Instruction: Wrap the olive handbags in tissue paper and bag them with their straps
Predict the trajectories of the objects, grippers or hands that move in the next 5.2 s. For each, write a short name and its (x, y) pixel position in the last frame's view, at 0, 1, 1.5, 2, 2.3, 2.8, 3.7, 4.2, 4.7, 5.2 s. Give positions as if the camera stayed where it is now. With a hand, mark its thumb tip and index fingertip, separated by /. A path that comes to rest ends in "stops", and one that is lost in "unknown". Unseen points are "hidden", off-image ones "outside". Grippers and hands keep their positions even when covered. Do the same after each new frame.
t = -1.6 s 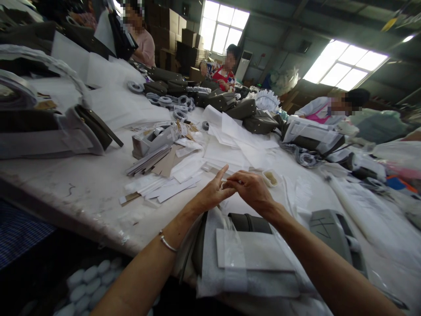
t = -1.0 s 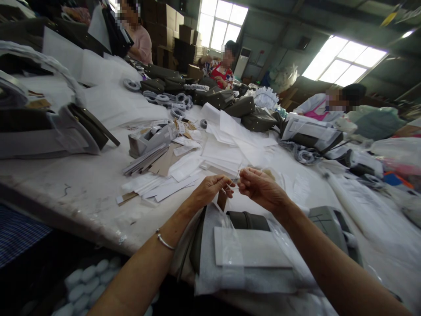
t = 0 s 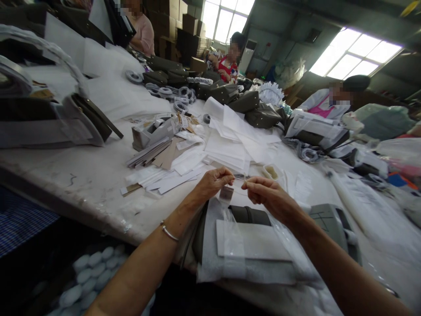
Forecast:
small brown hang tag: (226, 192) (222, 199) (221, 196) (214, 186) (211, 181) (216, 175) hidden hidden (214, 179) (205, 190)
left hand: (233, 175)/(233, 178) (217, 186)/(219, 184) (208, 178)/(207, 181) (213, 173)/(212, 176) (210, 172)/(210, 173) (205, 167)/(206, 166) (215, 169)/(217, 168) (216, 169)/(220, 160) (212, 173)/(211, 174) (202, 180)/(200, 178)
right hand: (248, 184)/(247, 188) (219, 189)/(219, 189) (224, 194)/(219, 189) (221, 190)/(218, 181) (215, 185)/(210, 174) (210, 177)/(210, 177) (208, 178)/(211, 178) (209, 177)/(213, 180) (218, 178)/(215, 173) (209, 177)/(205, 179)

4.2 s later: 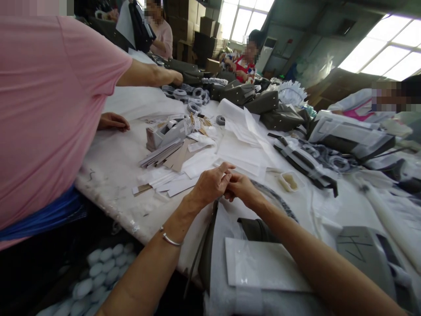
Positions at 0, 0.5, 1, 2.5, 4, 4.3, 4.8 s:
olive handbag wrapped in tissue: (262, 263) (262, 263) (262, 263) (255, 234) (251, 248) stops
small brown hang tag: hidden (225, 184) (214, 195) (199, 223) stops
coiled wrapped strap: hidden hidden hidden hidden (226, 125) (242, 194) (252, 194)
left hand: (227, 175)/(233, 166) (223, 179)/(222, 180) (212, 186)/(209, 183) (221, 170)/(224, 175) (235, 117)/(237, 116) (244, 178)/(245, 173) (228, 187)/(235, 179)
right hand: (219, 183)/(223, 186) (230, 184)/(226, 178) (219, 183)/(215, 184) (240, 174)/(237, 172) (234, 184)/(230, 176) (247, 180)/(241, 171) (259, 193)/(262, 189)

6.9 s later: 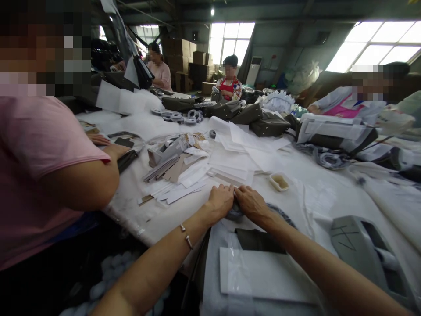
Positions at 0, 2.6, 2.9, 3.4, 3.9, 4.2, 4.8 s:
olive handbag wrapped in tissue: (260, 272) (260, 272) (260, 272) (260, 272) (260, 272) (260, 272) (262, 296)
white cardboard strip: hidden (203, 168) (244, 187) (241, 209) (239, 202) (235, 203) (230, 185)
right hand: (238, 196)/(233, 192) (201, 175)/(202, 172) (245, 185)/(252, 186) (243, 212)/(238, 214) (242, 199)/(235, 198) (238, 197)/(232, 190) (238, 203)/(227, 196)

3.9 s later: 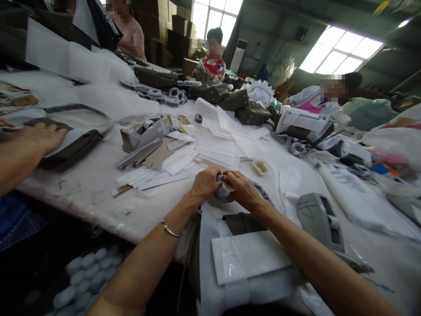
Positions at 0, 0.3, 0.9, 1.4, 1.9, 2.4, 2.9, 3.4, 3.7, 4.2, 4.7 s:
olive handbag wrapped in tissue: (249, 255) (249, 255) (248, 265) (248, 263) (249, 264) (247, 265) (247, 266) (250, 264) (251, 260) (251, 264) (247, 258)
coiled wrapped strap: (225, 190) (225, 191) (225, 195) (223, 203) (226, 204) (228, 202) (228, 193) (229, 191) (228, 192) (224, 193) (227, 188)
white cardboard strip: (227, 187) (223, 187) (220, 170) (225, 175) (227, 178) (229, 182) (231, 188) (231, 187) (228, 185) (225, 183) (226, 183)
left hand: (218, 179)/(220, 176) (219, 181)/(221, 176) (227, 177)/(221, 181) (228, 182)/(222, 188) (226, 184)/(223, 185) (234, 193)/(229, 189) (237, 194)/(229, 190) (234, 194)/(229, 188) (231, 187)/(228, 181) (225, 187)/(225, 180) (225, 182)/(222, 178)
right hand: (230, 184)/(224, 183) (226, 182)/(221, 176) (229, 188)/(219, 182) (225, 187)/(221, 190) (225, 182)/(229, 178) (230, 183)/(230, 187) (235, 185)/(231, 192) (231, 179)/(233, 184) (229, 176)/(230, 181) (229, 191)/(225, 185) (258, 195)/(256, 180)

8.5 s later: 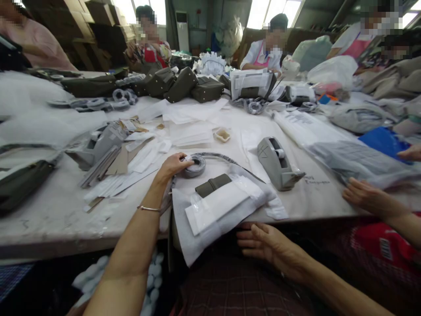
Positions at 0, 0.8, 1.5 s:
olive handbag wrapped in tissue: (218, 206) (214, 205) (262, 126)
coiled wrapped strap: (193, 165) (193, 153) (237, 72)
left hand: (194, 162)/(189, 161) (184, 150)/(187, 143) (233, 62)/(235, 54)
right hand: (252, 227)/(243, 229) (247, 212)/(235, 212) (287, 127)/(284, 131)

